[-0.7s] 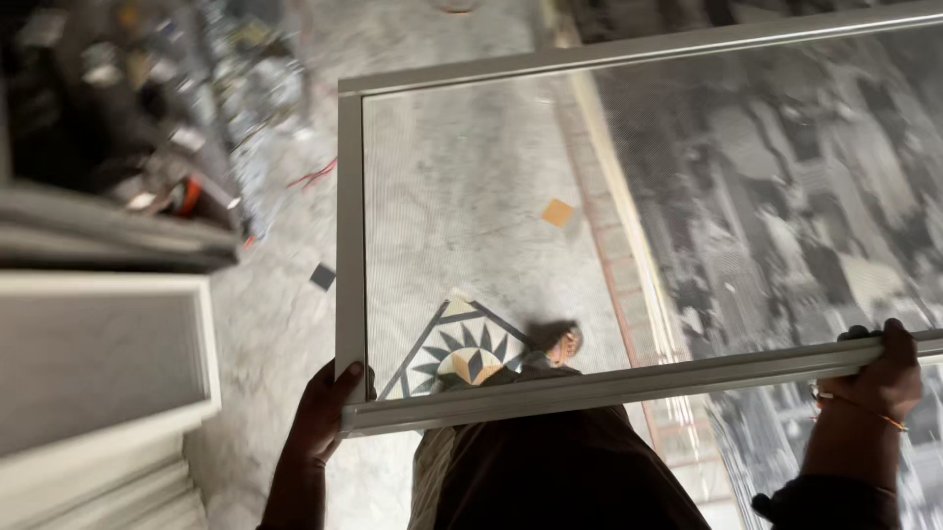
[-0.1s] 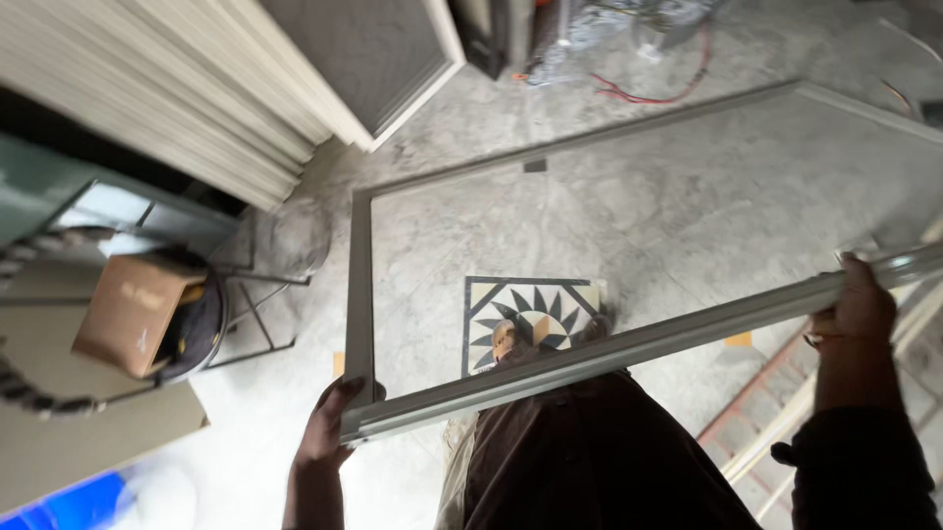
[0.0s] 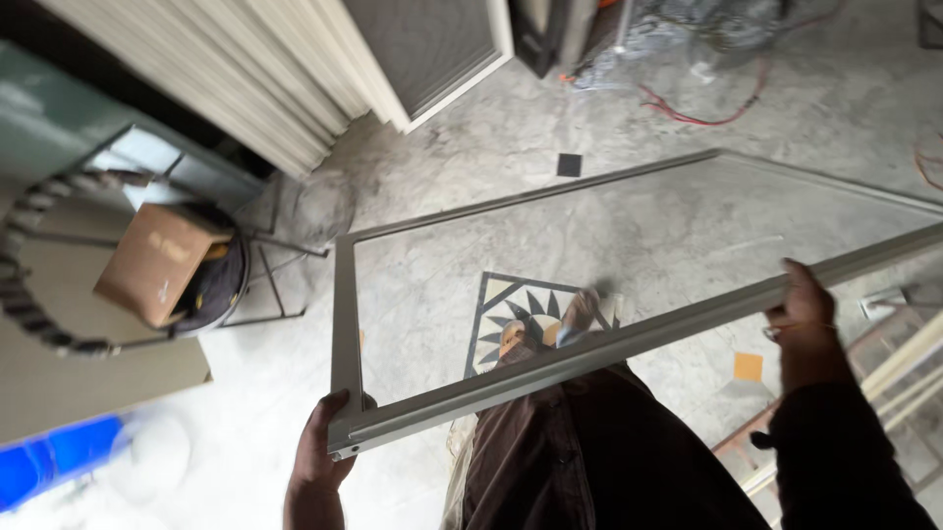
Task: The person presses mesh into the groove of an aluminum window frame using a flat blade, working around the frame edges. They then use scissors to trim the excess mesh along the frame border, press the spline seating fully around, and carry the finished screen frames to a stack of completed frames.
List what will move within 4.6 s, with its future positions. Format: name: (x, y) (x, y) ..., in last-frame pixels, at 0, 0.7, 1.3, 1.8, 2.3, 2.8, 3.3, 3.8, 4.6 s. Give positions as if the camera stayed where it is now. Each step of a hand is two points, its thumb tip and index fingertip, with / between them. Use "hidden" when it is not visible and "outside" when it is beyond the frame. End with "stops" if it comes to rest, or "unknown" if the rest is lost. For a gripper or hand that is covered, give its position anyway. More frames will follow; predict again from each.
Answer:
aluminum mesh screen frame: (619, 272) (436, 181) (443, 31) (440, 28) outside outside outside outside outside
left hand: (341, 394)/(366, 406) (392, 332)/(409, 336) outside/(503, 13) (430, 118)/(416, 122) (331, 53)/(329, 49) outside outside outside outside
right hand: (789, 258)/(787, 271) (517, 121)/(527, 130) outside outside outside outside outside outside outside

